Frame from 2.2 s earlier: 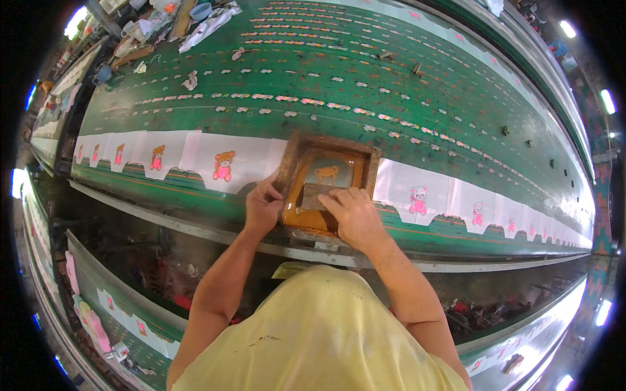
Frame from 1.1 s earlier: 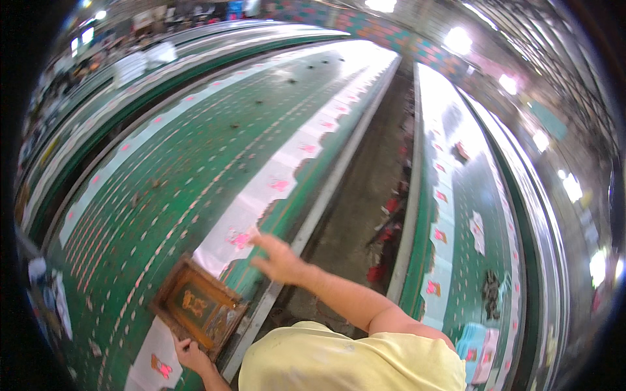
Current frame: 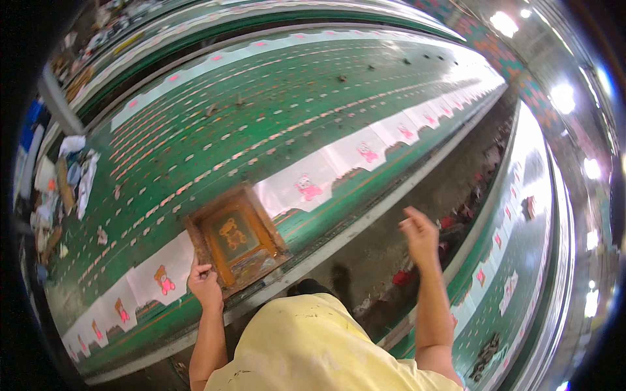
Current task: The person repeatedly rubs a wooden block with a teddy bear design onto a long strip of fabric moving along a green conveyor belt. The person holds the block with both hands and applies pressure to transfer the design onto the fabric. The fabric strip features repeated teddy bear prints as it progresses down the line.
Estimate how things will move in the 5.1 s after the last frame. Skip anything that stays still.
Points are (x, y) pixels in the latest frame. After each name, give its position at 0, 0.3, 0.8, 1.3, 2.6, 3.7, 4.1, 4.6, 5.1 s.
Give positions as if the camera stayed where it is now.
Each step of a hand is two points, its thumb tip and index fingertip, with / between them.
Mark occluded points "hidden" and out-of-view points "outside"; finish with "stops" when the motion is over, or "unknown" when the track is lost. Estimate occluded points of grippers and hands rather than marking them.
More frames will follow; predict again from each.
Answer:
wooden screen-printing frame with teddy bear stencil: (236, 239) (238, 239) (298, 201) (310, 191) (310, 193) (323, 183) (362, 159) stops
small wooden squeegee block: (251, 266) (251, 266) (320, 225) (333, 212) (302, 174) (342, 208) (379, 180) (392, 168) (390, 168)
left hand: (213, 273)/(209, 268) (213, 272)/(210, 271) (274, 234)/(273, 232) (282, 227)/(277, 222) (290, 225)/(284, 219) (300, 217)/(301, 210) (340, 189)/(340, 181) (343, 187)/(341, 180) (346, 185)/(345, 182)
right hand: (408, 224)/(410, 209) (305, 258)/(296, 242) (348, 219)/(343, 204) (357, 209)/(351, 197) (316, 178)/(299, 174) (367, 198)/(364, 185) (399, 175)/(398, 162) (400, 182)/(396, 170) (394, 172)/(384, 169)

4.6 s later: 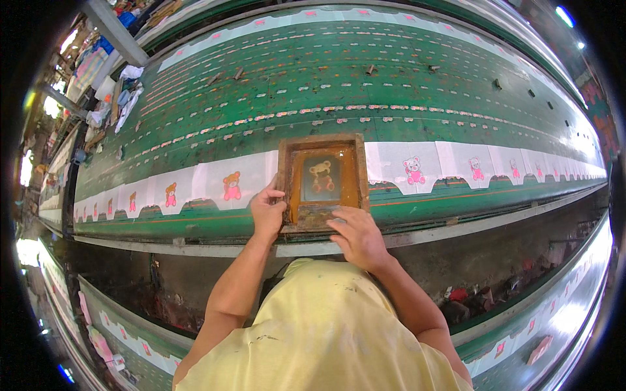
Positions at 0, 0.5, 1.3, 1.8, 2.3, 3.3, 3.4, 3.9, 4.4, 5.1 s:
wooden screen-printing frame with teddy bear stencil: (323, 184) (325, 185) (328, 184) (330, 187) (329, 182) (414, 177) (404, 177) (406, 177) (412, 177) (412, 180)
small wooden squeegee block: (320, 215) (319, 213) (322, 159) (320, 215) (330, 221) (423, 209) (422, 208) (416, 204) (412, 148) (419, 210)
left hand: (284, 203)/(282, 195) (289, 201)/(286, 198) (294, 204)/(291, 202) (294, 204)/(292, 203) (291, 202)/(289, 201) (369, 195)/(370, 189) (369, 195)/(369, 189) (371, 193)/(371, 185) (376, 192)/(378, 189) (379, 193)/(379, 186)
right hand: (336, 237)/(332, 220) (334, 220)/(320, 209) (340, 168)/(322, 156) (338, 226)/(320, 212) (364, 221)/(368, 206) (445, 216)/(447, 204) (435, 224)/(435, 210) (429, 210)/(417, 199) (427, 153)/(415, 143) (430, 218)/(418, 204)

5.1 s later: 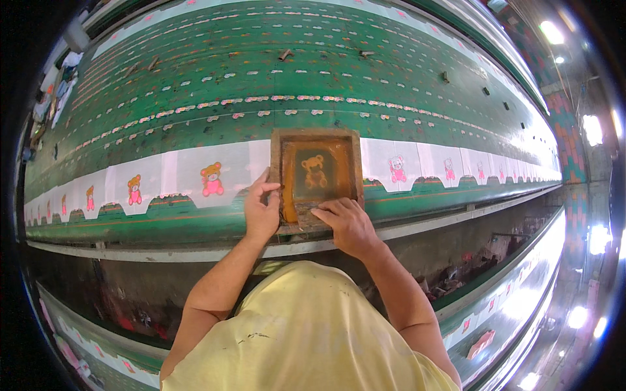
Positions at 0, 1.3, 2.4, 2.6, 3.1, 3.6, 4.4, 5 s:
wooden screen-printing frame with teddy bear stencil: (316, 181) (386, 179) (388, 175) (389, 175) (393, 174) (392, 175) (406, 177) (401, 177)
small wooden squeegee block: (318, 216) (387, 210) (387, 202) (388, 201) (388, 148) (387, 195) (391, 214) (390, 212)
left hand: (277, 194)/(277, 187) (352, 195)/(355, 189) (356, 193)/(356, 190) (359, 194)/(359, 191) (361, 193)/(361, 187) (360, 191)/(362, 172) (373, 197)/(378, 196) (367, 195)/(372, 194)
right hand: (332, 225)/(315, 211) (443, 206)/(448, 202) (410, 209)/(402, 199) (413, 208)/(403, 197) (411, 154)/(398, 144) (408, 204)/(397, 191) (394, 203)/(400, 171) (418, 197)/(429, 172)

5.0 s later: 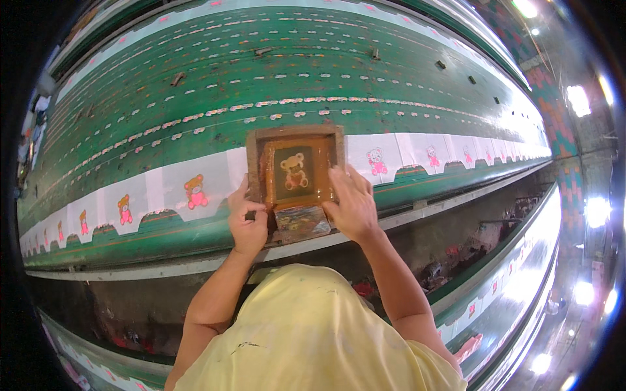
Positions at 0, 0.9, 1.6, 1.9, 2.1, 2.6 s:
wooden screen-printing frame with teddy bear stencil: (296, 183) (369, 172) stops
small wooden squeegee block: (301, 223) (363, 205) (370, 202) (372, 199) (372, 174) (368, 154)
left hand: (259, 209)/(261, 208) (333, 190)/(336, 186) (338, 188)/(339, 184) (340, 188)/(341, 185) stops
right hand: (325, 204)/(334, 172) (406, 202)/(407, 186) (395, 208)/(387, 197) (399, 197)/(386, 187) (398, 173)/(385, 165) (391, 161)/(376, 151)

